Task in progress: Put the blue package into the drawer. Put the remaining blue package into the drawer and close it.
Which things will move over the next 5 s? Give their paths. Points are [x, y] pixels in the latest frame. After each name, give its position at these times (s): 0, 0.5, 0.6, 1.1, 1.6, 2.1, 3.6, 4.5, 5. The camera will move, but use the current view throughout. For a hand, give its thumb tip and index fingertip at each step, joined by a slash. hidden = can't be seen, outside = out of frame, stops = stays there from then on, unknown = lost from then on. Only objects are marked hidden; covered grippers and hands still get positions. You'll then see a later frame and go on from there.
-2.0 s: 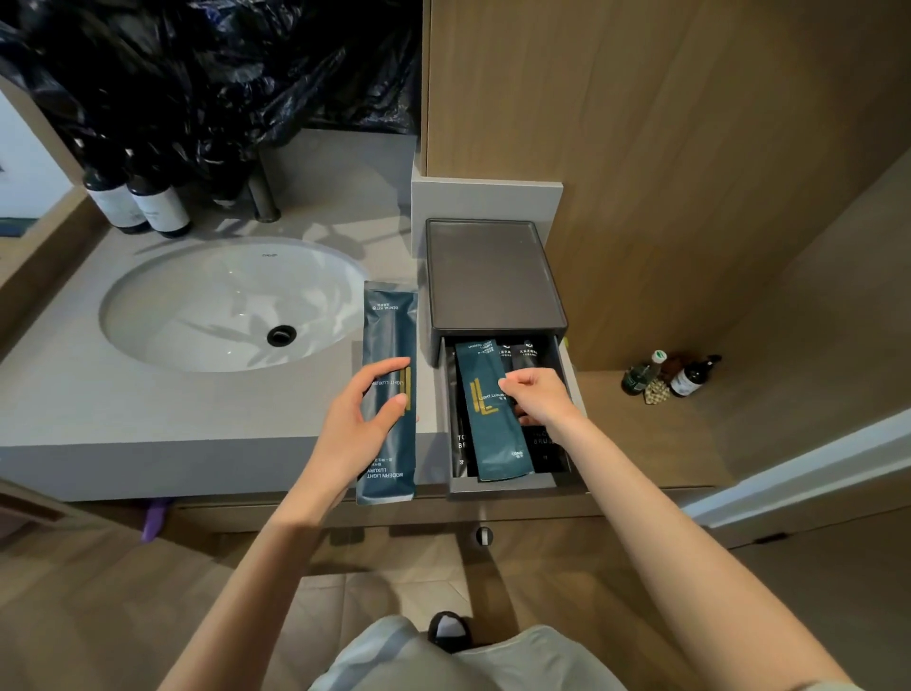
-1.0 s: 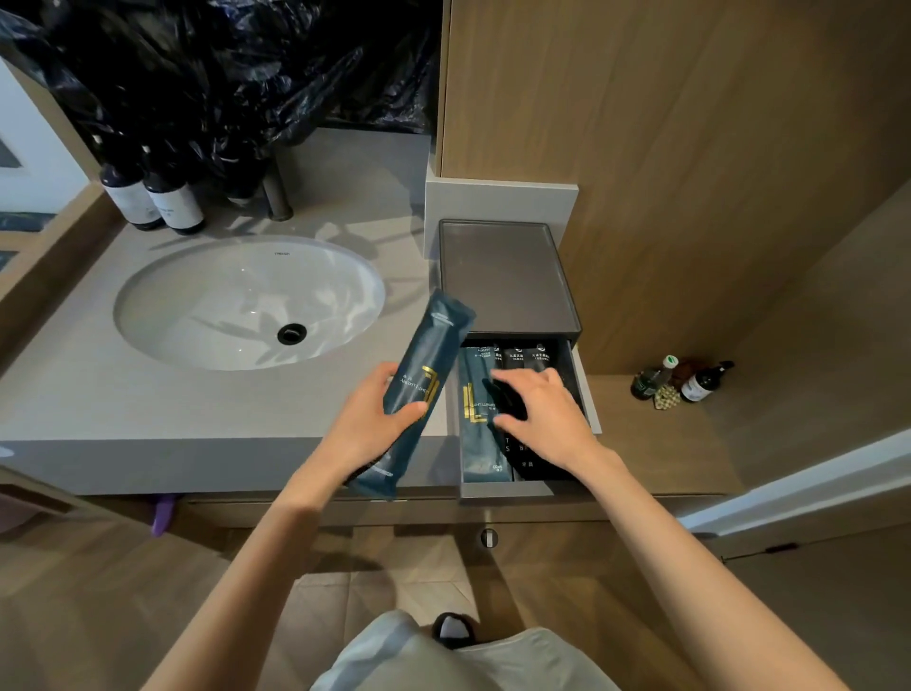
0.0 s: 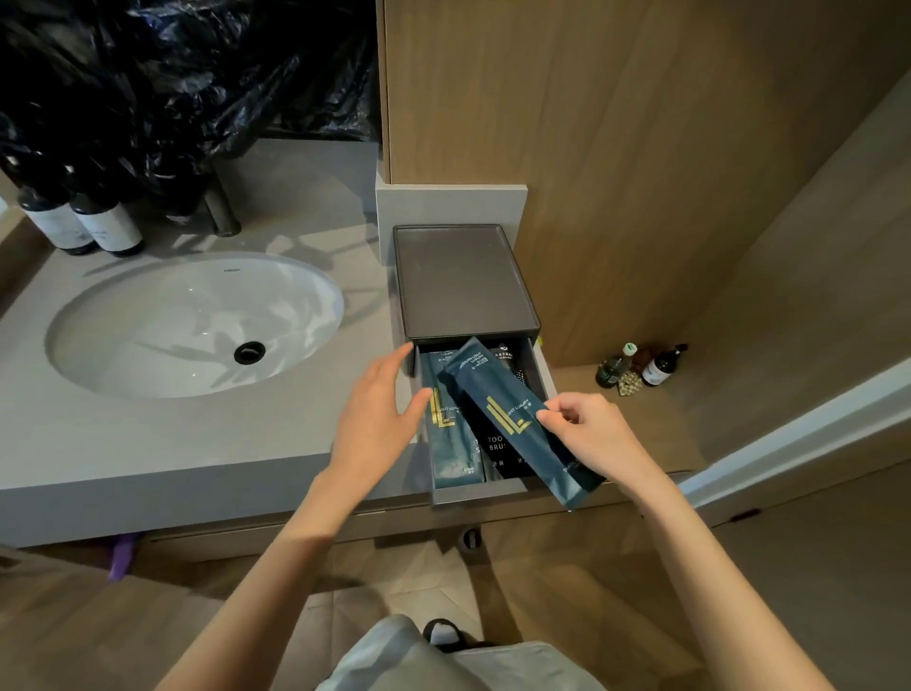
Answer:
long blue packet: [518, 422] [476, 413] [476, 414] [471, 414] [468, 415] [468, 415] hidden hidden hidden
left hand: [430, 386]/[410, 340] [440, 427]/[420, 388] [440, 426]/[420, 387] [440, 425]/[421, 385] [440, 430]/[423, 390] [436, 432]/[424, 393] outside outside outside
right hand: [539, 411]/[552, 435] [493, 415]/[489, 409] [490, 417]/[487, 409] [489, 420]/[484, 373] [467, 438]/[460, 371] [471, 463]/[454, 385] outside outside outside

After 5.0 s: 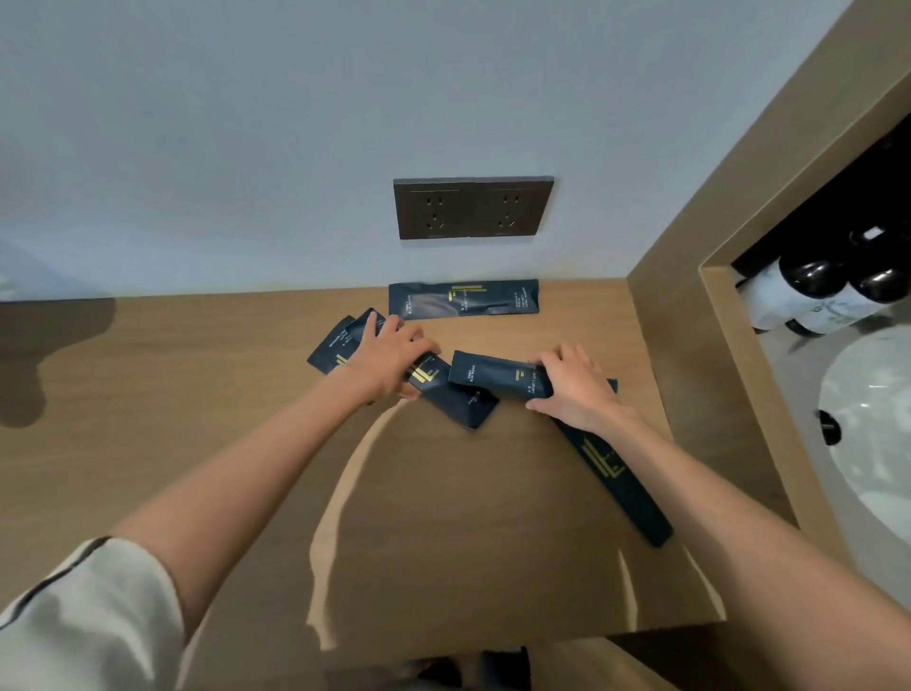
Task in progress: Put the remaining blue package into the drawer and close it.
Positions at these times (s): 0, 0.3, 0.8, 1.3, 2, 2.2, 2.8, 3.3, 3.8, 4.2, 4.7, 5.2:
long blue packet: [527, 379] [542, 371] [606, 443] [614, 467] outside outside outside outside outside outside outside outside
long teal packet: [615, 470] [615, 470] [615, 470] [590, 453] [903, 617] outside outside outside outside outside outside outside
long blue packet: [427, 372] [431, 372] [438, 365] [475, 337] [719, 527] outside outside outside outside outside outside outside
left hand: [420, 393]/[438, 344] [425, 392]/[434, 348] [436, 385]/[438, 344] [497, 352]/[480, 318] [758, 487]/[768, 499] outside outside outside outside outside outside outside
right hand: [526, 400]/[532, 356] [539, 395]/[561, 368] [596, 472]/[633, 438] [579, 483]/[605, 465] outside outside outside outside outside outside outside outside

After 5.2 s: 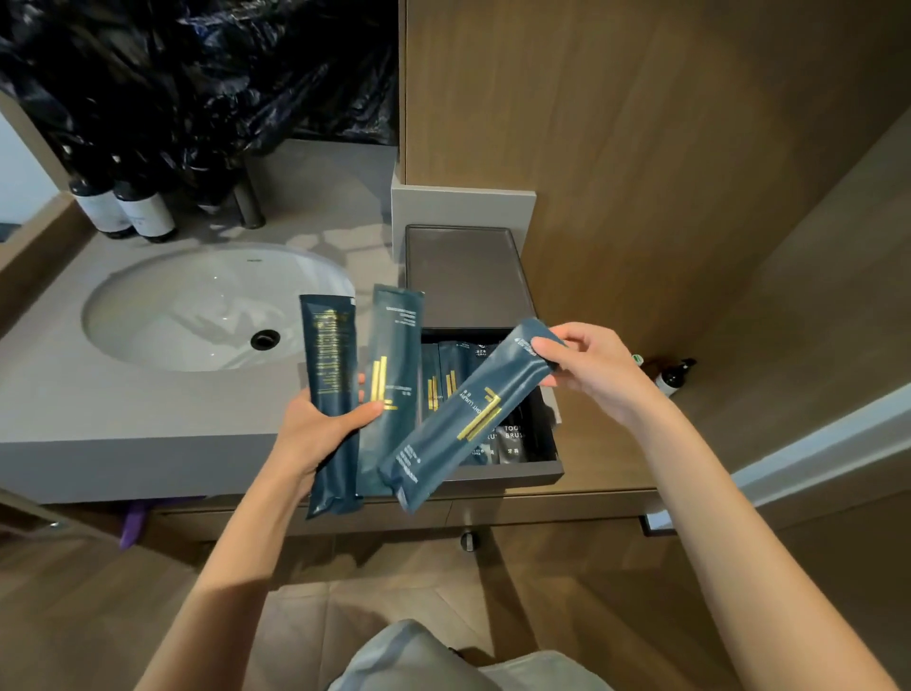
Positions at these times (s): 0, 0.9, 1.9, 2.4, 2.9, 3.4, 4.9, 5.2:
long blue packet: [473, 415] [510, 399] [477, 396] [465, 384] [509, 395] stops
long teal packet: [390, 388] [401, 383] [380, 385] [368, 391] [354, 394] [348, 397] [533, 398] [535, 393]
long blue packet: [332, 403] [341, 398] [325, 403] [316, 409] [306, 414] [303, 417] [471, 402] [469, 387]
left hand: [384, 405]/[367, 377] [396, 393]/[375, 368] [378, 398]/[361, 372] [368, 406]/[352, 379] [358, 411]/[341, 386] [355, 413]/[341, 389] [502, 399]/[493, 391] [495, 379]/[485, 375]
right hand: [532, 343]/[527, 343] [506, 442]/[524, 398] [501, 442]/[494, 395] [478, 440]/[472, 390] [445, 431]/[438, 364] [437, 424]/[441, 360] [549, 398]/[542, 384] [534, 414]/[524, 401]

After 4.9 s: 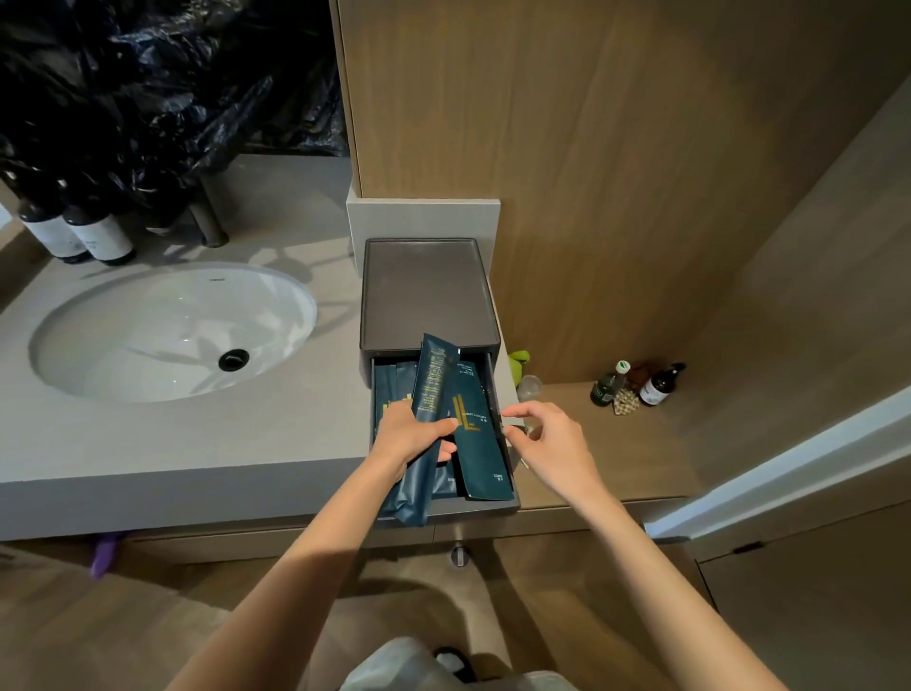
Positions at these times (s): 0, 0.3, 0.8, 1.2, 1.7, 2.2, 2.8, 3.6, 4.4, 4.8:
long teal packet: [478, 429] [477, 425] [471, 401] stops
long blue packet: [424, 429] [421, 413] [369, 436] [379, 447] [379, 446] [377, 446] [363, 418] [371, 383] [409, 417] [457, 445]
left hand: [457, 426]/[448, 416] [449, 404]/[440, 400] [397, 410]/[401, 408] [398, 421]/[406, 425] [396, 417]/[404, 419] [394, 417]/[404, 419] [382, 396]/[392, 388] [346, 405]/[351, 323] [398, 398]/[378, 368] [406, 409]/[393, 378]
right hand: [505, 424]/[499, 408] [489, 441]/[480, 426] [457, 467]/[448, 407] [446, 431]/[445, 389] [440, 402]/[447, 368] [440, 403]/[442, 368] [442, 374]/[434, 352] [435, 393]/[437, 383] [428, 433]/[427, 421] [468, 441]/[467, 456]

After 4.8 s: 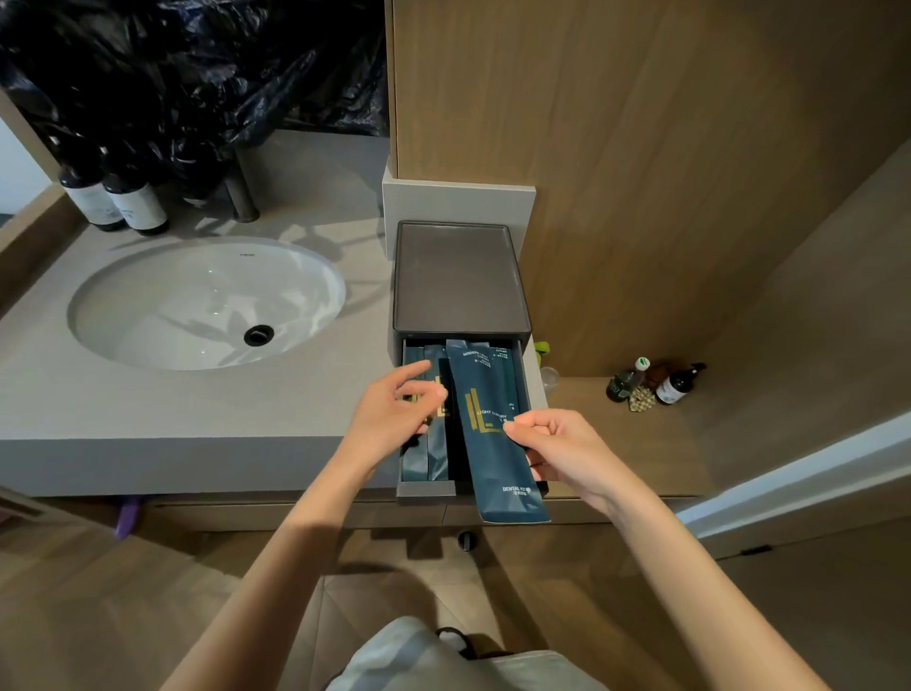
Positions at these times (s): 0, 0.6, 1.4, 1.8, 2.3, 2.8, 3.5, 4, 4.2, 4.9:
long blue packet: [492, 427] [430, 407] [426, 413] stops
left hand: [442, 389]/[428, 359] [398, 422]/[403, 401] [400, 433]/[405, 411] [395, 434]/[393, 410] [22, 491]/[20, 451] outside outside outside outside outside
right hand: [502, 424]/[502, 438] [443, 399]/[440, 415] [442, 466]/[435, 376] [438, 435]/[432, 374] [240, 418]/[221, 390] outside outside outside outside outside

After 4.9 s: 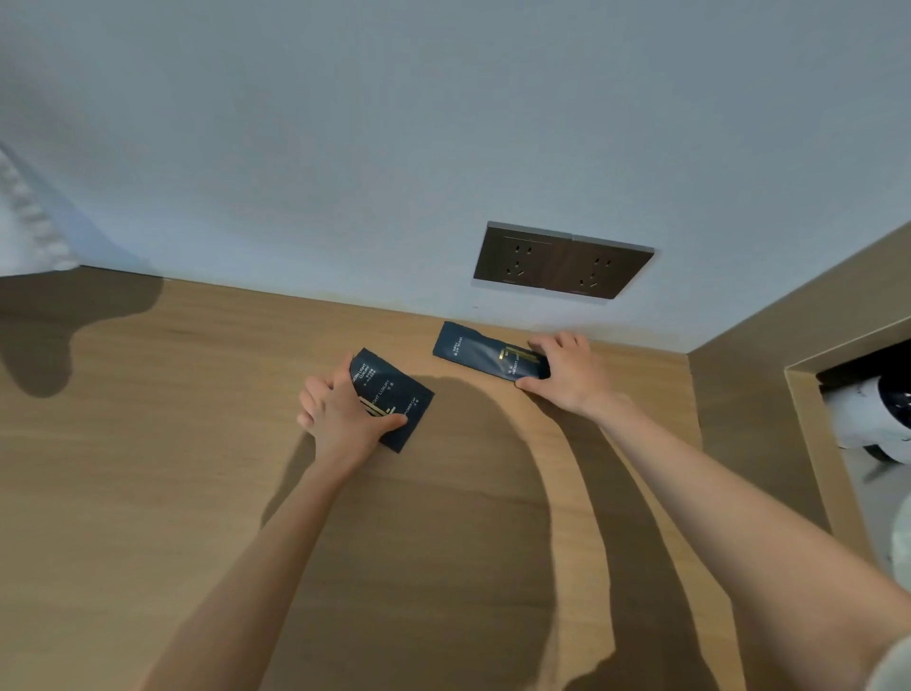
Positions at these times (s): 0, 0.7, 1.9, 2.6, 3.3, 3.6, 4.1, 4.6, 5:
long blue packet: [510, 358] [603, 423] hidden outside outside outside outside outside outside
small square blue sachet: [384, 399] [436, 436] outside outside outside outside outside outside outside
left hand: [405, 415]/[351, 356] [422, 434]/[419, 428] outside outside outside outside outside outside outside
right hand: [517, 380]/[532, 343] [594, 444]/[614, 435] unknown

